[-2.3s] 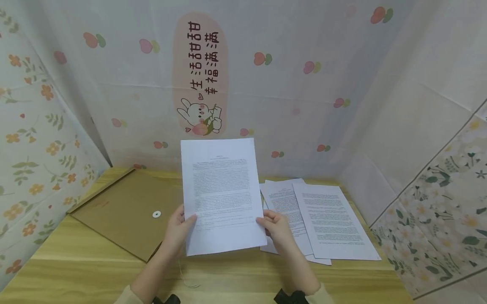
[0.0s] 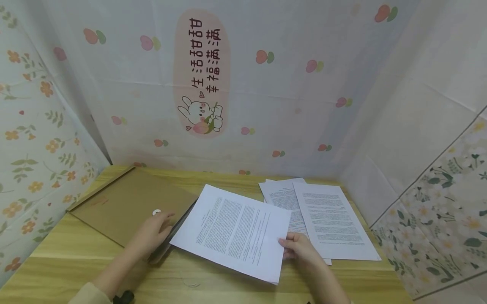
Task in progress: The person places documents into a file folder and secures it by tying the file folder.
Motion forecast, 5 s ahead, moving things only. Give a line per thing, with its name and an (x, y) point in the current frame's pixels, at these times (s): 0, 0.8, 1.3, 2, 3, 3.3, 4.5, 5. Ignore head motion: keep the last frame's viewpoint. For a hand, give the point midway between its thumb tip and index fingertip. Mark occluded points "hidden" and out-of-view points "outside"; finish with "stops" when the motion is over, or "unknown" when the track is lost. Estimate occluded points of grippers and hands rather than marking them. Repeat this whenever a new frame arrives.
printed document with title: (234, 231) (232, 241) (227, 243) (220, 234) (200, 229) (191, 229) (181, 224) (178, 222)
left hand: (175, 221) (162, 236) (163, 234) (163, 238) (169, 242) stops
right hand: (279, 241) (277, 252) (272, 253) (264, 241) (240, 237) (230, 238) (201, 229) (189, 223)

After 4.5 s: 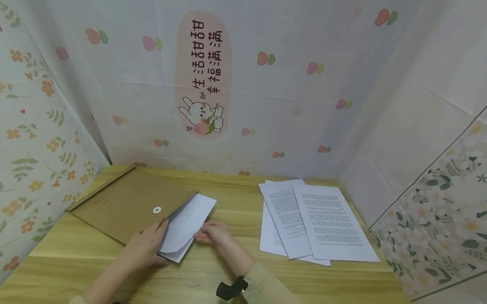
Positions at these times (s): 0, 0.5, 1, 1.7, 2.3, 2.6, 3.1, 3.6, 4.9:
left hand: (169, 243) (169, 242) (170, 242) (170, 243) (172, 245) (174, 246) (190, 237) (224, 236) (293, 229)
right hand: (201, 229) (189, 223) (186, 220) (183, 220) (186, 221) (192, 223) (218, 220) (269, 218) (371, 237)

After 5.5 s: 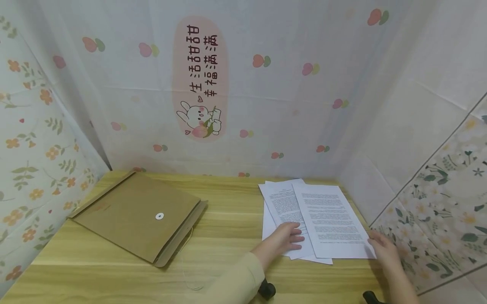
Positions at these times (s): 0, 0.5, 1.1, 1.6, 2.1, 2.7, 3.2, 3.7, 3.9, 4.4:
printed document with dense paragraphs: (333, 220) (332, 220) (326, 220) (324, 213) (323, 203) (315, 198) (304, 205) (313, 220) (315, 210) (282, 211)
left hand: (302, 226) (308, 228) (309, 239) (305, 235) (304, 231) (293, 221) (274, 215) (264, 213) (266, 216) (248, 223)
right hand: (377, 235) (378, 236) (374, 239) (366, 239) (357, 234) (342, 234) (339, 232) (334, 223) (332, 221) (333, 225)

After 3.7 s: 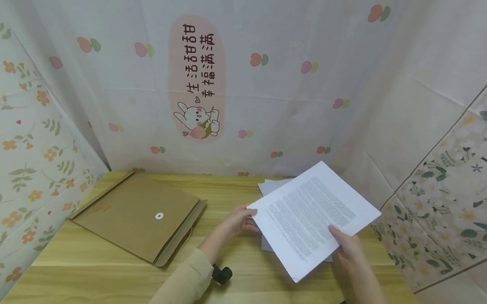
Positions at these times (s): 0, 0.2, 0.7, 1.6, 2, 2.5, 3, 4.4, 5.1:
printed document with dense paragraphs: (312, 219) (313, 208) (281, 209) (251, 226) (242, 229) (236, 238) (234, 240) (220, 226) (199, 229)
left hand: (264, 212) (265, 215) (247, 221) (204, 209) (189, 218) (177, 241) (166, 235) (167, 240) (168, 242)
right hand: (333, 221) (331, 219) (332, 223) (297, 239) (287, 243) (282, 249) (280, 250) (266, 228) (240, 234)

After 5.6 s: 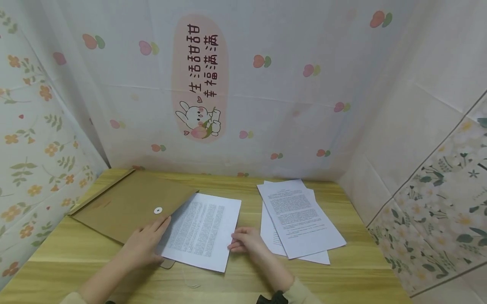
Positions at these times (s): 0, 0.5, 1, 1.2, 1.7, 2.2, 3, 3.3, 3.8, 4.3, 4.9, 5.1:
printed document with dense paragraphs: (193, 229) (187, 226) (181, 225) (179, 224) (177, 223) (176, 221) (176, 222) (177, 224) hidden hidden hidden hidden
left hand: (168, 240) (167, 240) (167, 241) (167, 241) (168, 240) (168, 241) (170, 242) (174, 241) (186, 233) (206, 220) (240, 221) (250, 221)
right hand: (232, 237) (215, 237) (199, 233) (195, 229) (187, 226) (178, 224) (180, 224) (186, 223) (205, 219) (245, 213) (299, 212) (318, 213)

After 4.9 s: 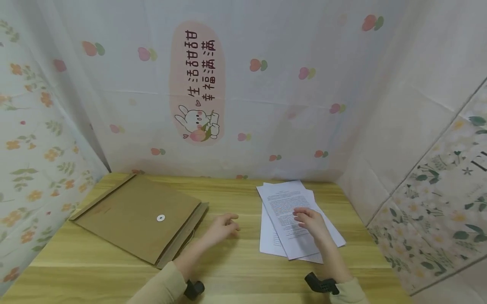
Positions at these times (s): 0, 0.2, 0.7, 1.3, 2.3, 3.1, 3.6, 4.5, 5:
printed document with title: (298, 218) (298, 218) (298, 218) (296, 218) (292, 217) (284, 192) (274, 202) (259, 230) (245, 237)
left hand: (240, 222) (250, 222) (267, 225) (271, 224) (275, 227) (270, 214) (250, 212) (219, 213) (203, 216)
right hand: (299, 213) (317, 213) (335, 220) (334, 222) (329, 228) (309, 219) (303, 228) (303, 235) (291, 245)

